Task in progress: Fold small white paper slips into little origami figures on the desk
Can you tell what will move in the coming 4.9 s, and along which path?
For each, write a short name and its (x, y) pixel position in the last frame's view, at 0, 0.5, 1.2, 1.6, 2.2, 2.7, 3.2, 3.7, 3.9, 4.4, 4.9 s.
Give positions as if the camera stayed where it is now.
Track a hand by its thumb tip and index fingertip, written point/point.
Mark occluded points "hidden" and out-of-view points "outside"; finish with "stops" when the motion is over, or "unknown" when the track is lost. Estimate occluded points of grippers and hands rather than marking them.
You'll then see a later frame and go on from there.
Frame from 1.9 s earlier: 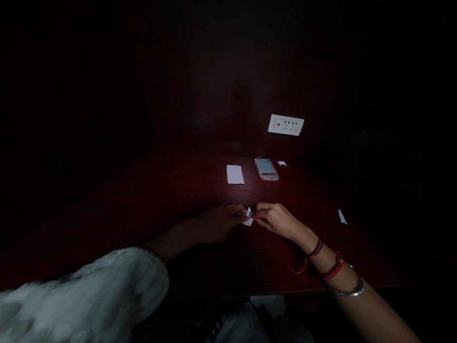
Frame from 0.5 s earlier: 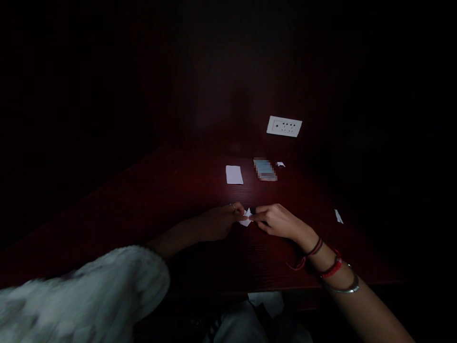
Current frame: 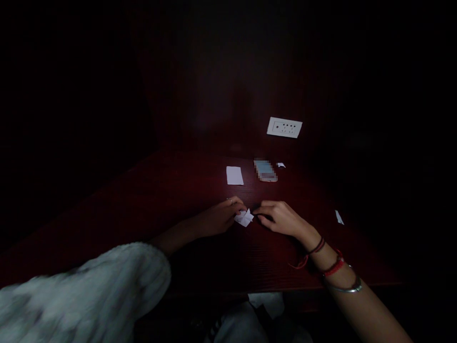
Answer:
small folded white origami paper: (245, 218) (245, 219) (242, 217) (243, 212) (236, 222) (240, 216) (242, 214) stops
left hand: (232, 217)/(250, 214) (242, 218)/(242, 209) (238, 219)/(235, 209) (236, 209)/(240, 210) (224, 209)/(240, 214) (228, 222)/(243, 220) (223, 216)/(245, 219) (221, 213)/(245, 217) (225, 217)/(247, 218) (223, 222)/(245, 217) (226, 221)/(245, 215)
right hand: (262, 217)/(253, 214) (253, 219)/(247, 208) (249, 215)/(249, 215) (254, 217)/(251, 215) (254, 228)/(243, 228) (254, 217)/(245, 213) (250, 224)/(245, 221) (249, 218)/(245, 218) (248, 213)/(247, 216) stops

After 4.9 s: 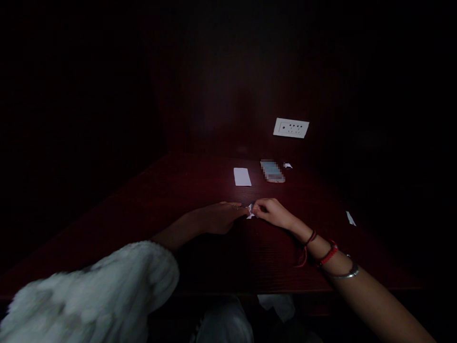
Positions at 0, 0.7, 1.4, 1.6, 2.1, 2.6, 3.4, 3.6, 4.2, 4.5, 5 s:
right hand: (255, 212)/(255, 214) (256, 211)/(255, 213) (264, 219)/(254, 218) (263, 221)/(252, 218) (262, 219)/(258, 221) (263, 219)/(259, 222) (262, 221)/(254, 222) (264, 219)/(257, 223) (262, 214)/(253, 210) (261, 215)/(251, 211) (259, 223)/(255, 218)

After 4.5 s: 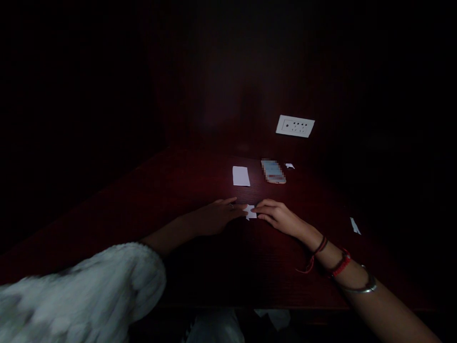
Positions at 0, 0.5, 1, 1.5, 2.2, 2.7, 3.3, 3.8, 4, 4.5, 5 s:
right hand: (261, 217)/(251, 212) (258, 225)/(254, 220) (258, 222)/(254, 219) (254, 219)/(252, 217) (256, 212)/(253, 215) (257, 212)/(254, 214) (264, 219)/(251, 218) (264, 218)/(248, 217) (263, 218)/(250, 219) (267, 217)/(256, 221) (269, 211)/(261, 215)

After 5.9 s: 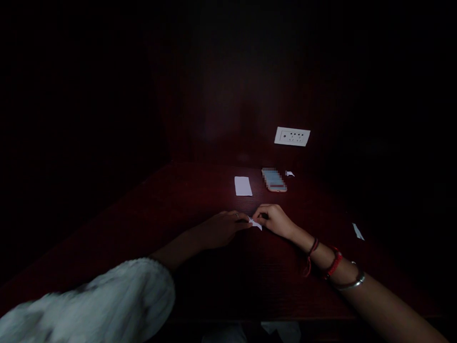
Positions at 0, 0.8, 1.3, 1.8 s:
right hand: (257, 220)/(254, 222) (262, 224)/(253, 224) (263, 223)/(253, 220) (261, 223)/(264, 228)

